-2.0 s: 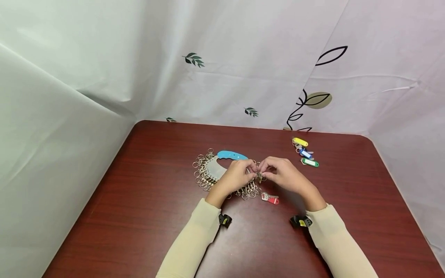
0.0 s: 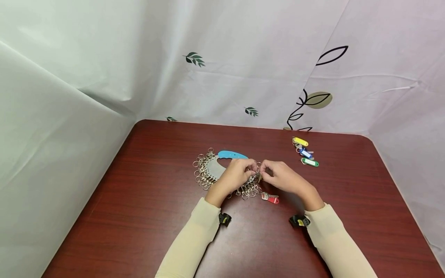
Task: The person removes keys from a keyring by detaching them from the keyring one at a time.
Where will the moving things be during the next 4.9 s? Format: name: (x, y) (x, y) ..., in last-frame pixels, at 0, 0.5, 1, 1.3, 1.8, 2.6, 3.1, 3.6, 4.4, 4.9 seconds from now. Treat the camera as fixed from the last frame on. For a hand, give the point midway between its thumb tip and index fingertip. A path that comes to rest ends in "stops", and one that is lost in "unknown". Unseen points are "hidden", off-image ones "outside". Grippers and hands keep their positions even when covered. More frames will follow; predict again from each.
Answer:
key with yellow tag: (261, 179) (262, 182) (261, 178) (260, 179) (261, 178) (262, 178) (261, 177) (260, 179) (261, 176) (272, 168)
right hand: (260, 175) (259, 176) (258, 173) (258, 176) (258, 172) (257, 173) (259, 170) (258, 172) (260, 168) (272, 160)

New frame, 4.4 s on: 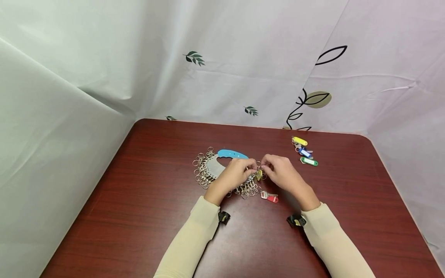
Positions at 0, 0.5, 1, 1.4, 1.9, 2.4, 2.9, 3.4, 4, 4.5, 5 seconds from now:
key with yellow tag: (260, 175) (271, 166) (292, 166) (313, 168) (330, 169) (314, 171) (305, 170) (307, 170) stops
left hand: (253, 173) (257, 173) (251, 173) (232, 172) (221, 171) (227, 174) (228, 176) (233, 178) (239, 185) (251, 189) (258, 187)
right hand: (260, 167) (271, 159) (291, 158) (313, 161) (329, 167) (309, 166) (302, 167) (278, 179) (260, 195) (261, 188) (260, 181)

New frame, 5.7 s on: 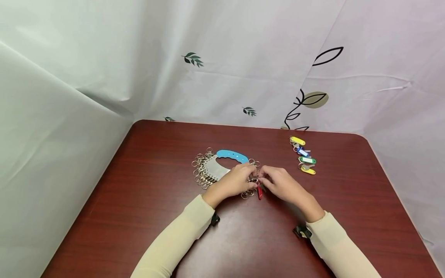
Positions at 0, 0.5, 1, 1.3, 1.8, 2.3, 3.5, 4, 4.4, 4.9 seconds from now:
key with red tag: (260, 191) (257, 187) (257, 184) (259, 185) (257, 186) (256, 187) (256, 184) (257, 186) (265, 185) (264, 179)
left hand: (255, 183) (253, 179) (253, 174) (255, 174) (253, 172) (253, 171) (251, 183) (252, 184) (252, 184) (250, 181)

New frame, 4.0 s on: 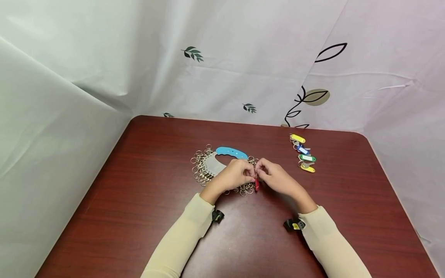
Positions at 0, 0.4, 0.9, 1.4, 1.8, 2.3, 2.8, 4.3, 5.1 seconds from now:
key with red tag: (257, 184) (265, 183) (264, 177) (266, 179) (265, 178) (265, 174) (266, 178) (263, 179) (264, 182)
left hand: (252, 182) (251, 182) (250, 179) (250, 181) (253, 179) (252, 178) (254, 179) (251, 175) (250, 172)

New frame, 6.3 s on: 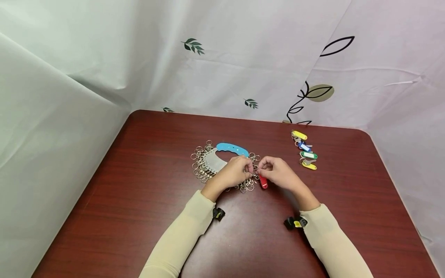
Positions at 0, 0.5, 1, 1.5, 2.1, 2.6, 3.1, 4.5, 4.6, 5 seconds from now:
key with red tag: (264, 181) (263, 181) (263, 180) (263, 179) (261, 180) (260, 180) (261, 179) (256, 176) stops

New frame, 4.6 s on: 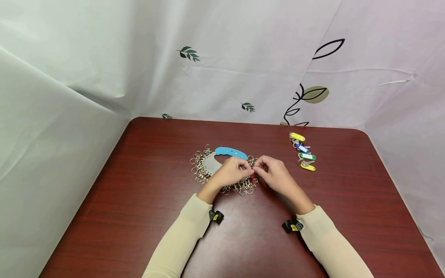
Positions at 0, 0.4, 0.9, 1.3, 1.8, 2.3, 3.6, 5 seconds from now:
key with red tag: (254, 178) (253, 178) (253, 177) (254, 178) (254, 179) (254, 179) (288, 168) (312, 180)
left hand: (250, 175) (249, 176) (249, 177) (250, 177) (250, 178) (248, 177) (243, 175) (208, 167)
right hand: (252, 169) (253, 169) (252, 170) (251, 171) (251, 171) (255, 172) (290, 162) (305, 173)

